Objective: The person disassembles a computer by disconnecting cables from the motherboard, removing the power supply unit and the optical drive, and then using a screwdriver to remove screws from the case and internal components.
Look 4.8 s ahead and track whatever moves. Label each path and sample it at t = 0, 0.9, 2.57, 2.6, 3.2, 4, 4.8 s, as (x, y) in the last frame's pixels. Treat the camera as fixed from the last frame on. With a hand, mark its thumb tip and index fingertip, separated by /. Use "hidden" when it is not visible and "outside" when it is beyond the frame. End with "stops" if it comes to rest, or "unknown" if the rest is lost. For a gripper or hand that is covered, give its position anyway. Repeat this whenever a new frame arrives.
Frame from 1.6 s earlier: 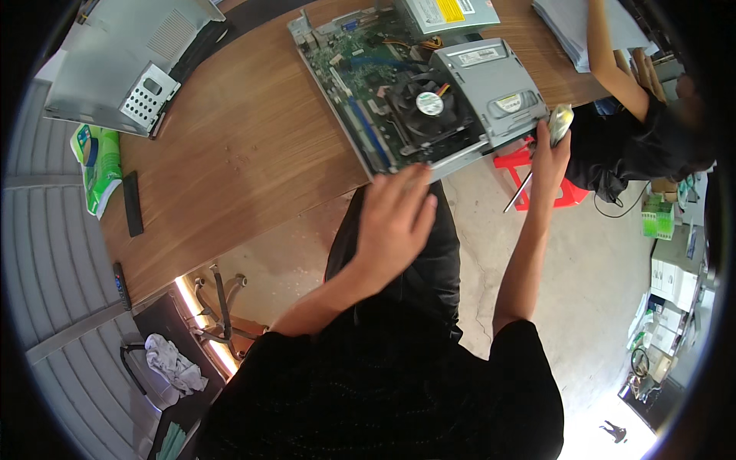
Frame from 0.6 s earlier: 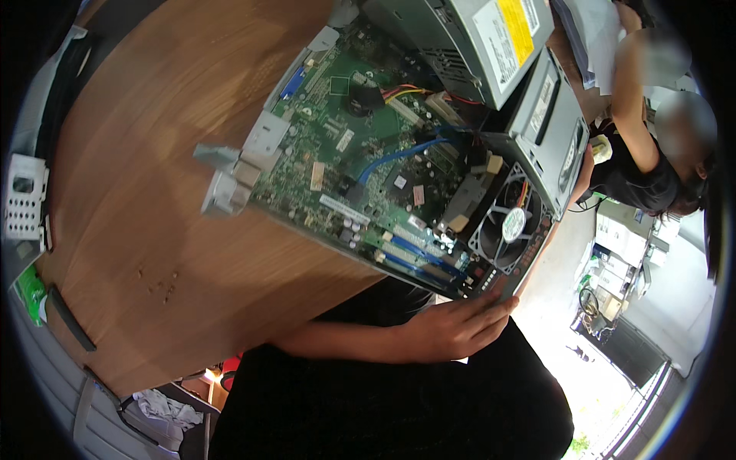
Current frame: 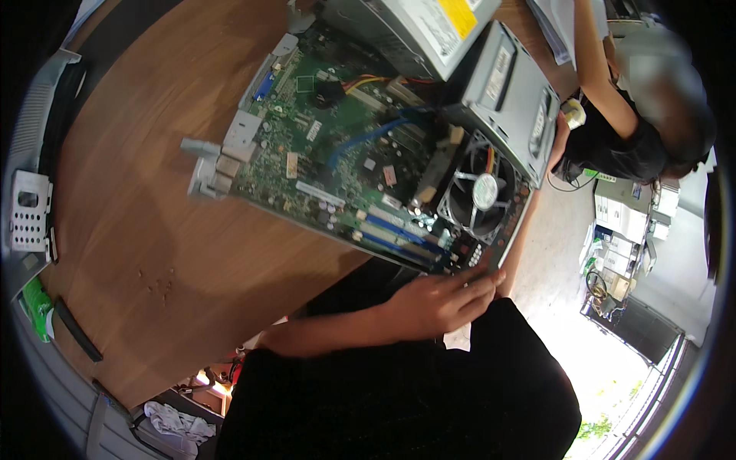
open computer chassis with motherboard: (397, 132) (355, 117) (373, 129) stops
hinged metal drive cage with optical drive: (512, 101) (496, 160) (571, 157) (570, 155) (585, 166) (582, 148) (582, 148)
yellow-handled screwdriver: (572, 115) (534, 175) (563, 165) (563, 163) (570, 177) (557, 212) outside
gray power supply with yellow label: (431, 25) (440, 72) (467, 36) (467, 36) (476, 45) (456, 21) (456, 21)
left hand: (472, 299)/(486, 289) (435, 235)/(442, 191) (554, 90)/(570, 40) (558, 86)/(571, 37) (464, 44)/outside (440, 125)/(430, 8) outside
right hand: (557, 113)/(543, 99) (535, 178)/(532, 164) (583, 173)/(552, 162) (584, 170)/(552, 161) (582, 184)/(565, 168) (547, 214)/(583, 198) (511, 232)/(519, 197)

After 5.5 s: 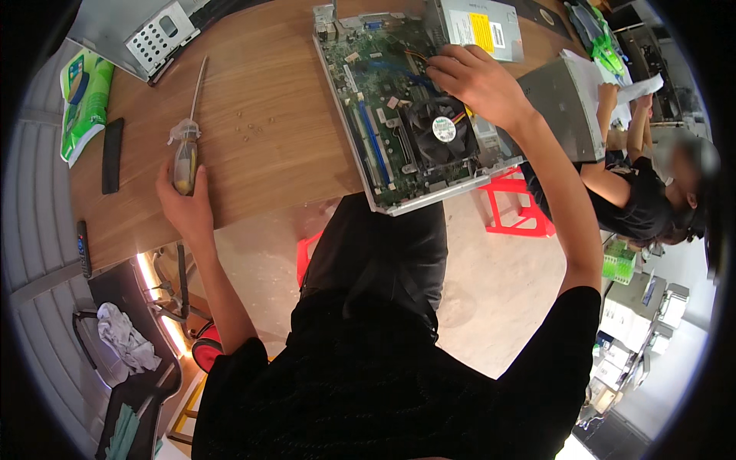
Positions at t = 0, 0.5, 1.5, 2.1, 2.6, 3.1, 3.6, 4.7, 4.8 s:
open computer chassis with motherboard: (420, 103) (431, 105) (431, 94) (440, 117) stops
gray power supply with yellow label: (477, 30) (482, 25) (490, 32) (466, 46) stops
left hand: (197, 167)/(170, 166) (195, 182)/(170, 176) (417, 203)/(426, 189) (383, 92)/(379, 79) (421, 106)/(419, 68) (429, 160)/(444, 99) (410, 177)/(441, 112) (401, 186)/(413, 102) (399, 186)/(411, 103)
right hand: (452, 91)/(438, 70) (462, 96)/(449, 72) (458, 53)/(441, 22) (481, 226)/(477, 227) (421, 236)/(424, 238) (445, 233)/(444, 232) (440, 233)/(438, 233) stops

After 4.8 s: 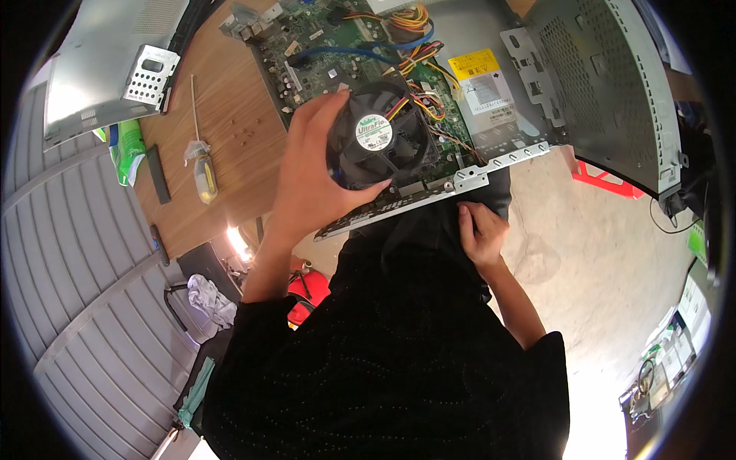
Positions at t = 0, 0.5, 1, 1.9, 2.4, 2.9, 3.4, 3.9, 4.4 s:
open computer chassis with motherboard: (400, 92) (400, 92) (378, 89) (352, 90) (360, 89) (363, 94) stops
left hand: (375, 179)/(345, 90) (360, 193)/(293, 91) (383, 209)/(331, 120) (376, 202)/(349, 132) (381, 209)/(360, 140) (342, 152)/(329, 109) (339, 126)/(340, 113) (346, 128)/(340, 111) (322, 151)/(312, 139)
right hand: (466, 206)/(462, 206) (486, 205)/(486, 195) (433, 197)/(429, 90) (383, 195)/(350, 113) (373, 179)/(365, 137) (398, 174)/(372, 155) (427, 84)/(428, 73) (414, 93)/(415, 82) (421, 134)/(443, 131)

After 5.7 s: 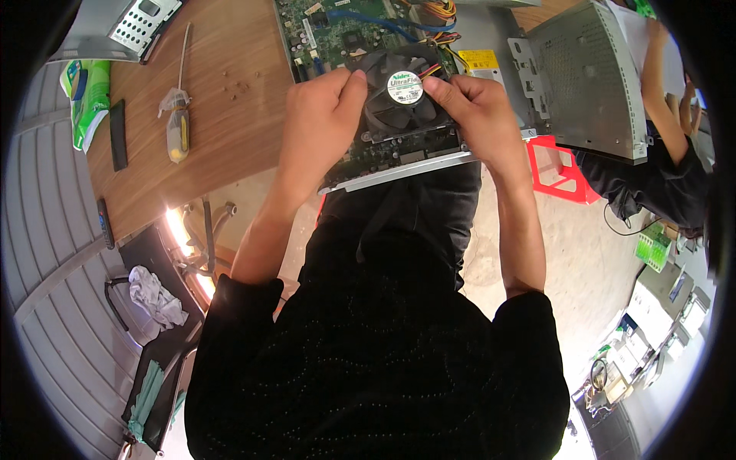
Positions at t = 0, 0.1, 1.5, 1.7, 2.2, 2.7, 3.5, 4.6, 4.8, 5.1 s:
left hand: (360, 73)/(344, 101) (362, 74)/(345, 100) (377, 140)/(398, 60) (369, 145)/(391, 61) outside outside outside outside outside outside
right hand: (424, 81)/(456, 119) (426, 82)/(457, 120) (468, 93)/(471, 103) (467, 98)/(473, 109) (459, 99)/(472, 113) (456, 100)/(468, 117) (456, 102)/(467, 117) (455, 103)/(463, 112) stops

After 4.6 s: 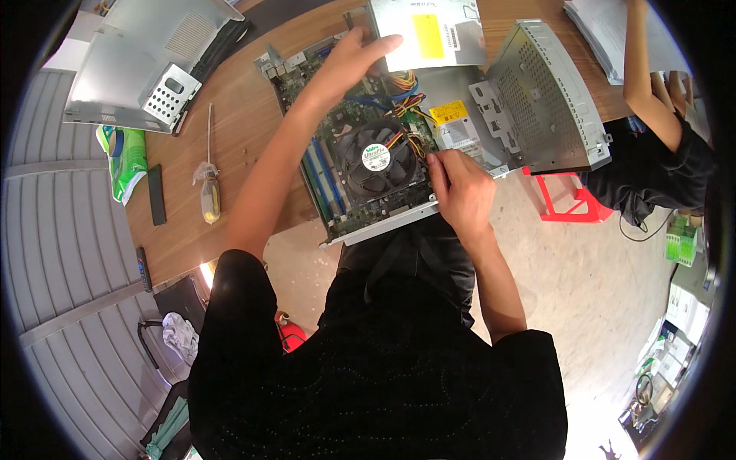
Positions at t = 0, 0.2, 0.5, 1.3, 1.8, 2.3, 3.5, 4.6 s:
gray power supply with yellow label: (429, 34) (422, 33) (422, 34) (421, 35) (421, 35) (421, 35) (433, 27) (426, 14)
left hand: (396, 40)/(387, 44) (386, 32)/(391, 42) (371, 43)/(369, 49) (380, 113)/(390, 106) (383, 83)/(383, 77) (384, 79)/(386, 71) (395, 2)/(403, 20) outside/(396, 15)
right hand: (432, 157)/(440, 164) (433, 157)/(441, 164) (434, 157)/(442, 163) (406, 89)/(406, 84) (394, 85)/(430, 83) (402, 88)/(420, 78) (396, 90)/(413, 76) (401, 81)/(412, 65)

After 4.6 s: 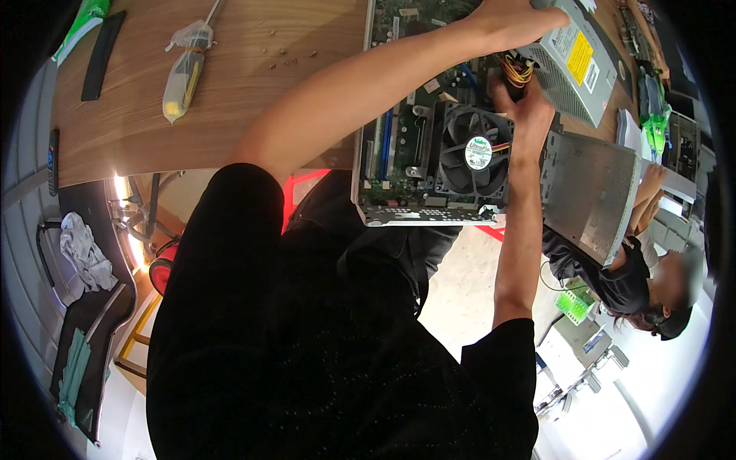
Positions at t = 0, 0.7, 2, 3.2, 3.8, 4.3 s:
gray power supply with yellow label: (572, 60) (574, 44) outside outside outside outside
blue SATA cable: (466, 72) (466, 72) (466, 72) (466, 72) outside outside
left hand: (563, 16)/(541, 29) outside/(544, 15) unknown
right hand: (495, 76)/(511, 71) (502, 66)/(514, 61) (539, 67)/(534, 60) (525, 71)/(522, 65) (525, 67)/(521, 60) (520, 64)/(517, 59)

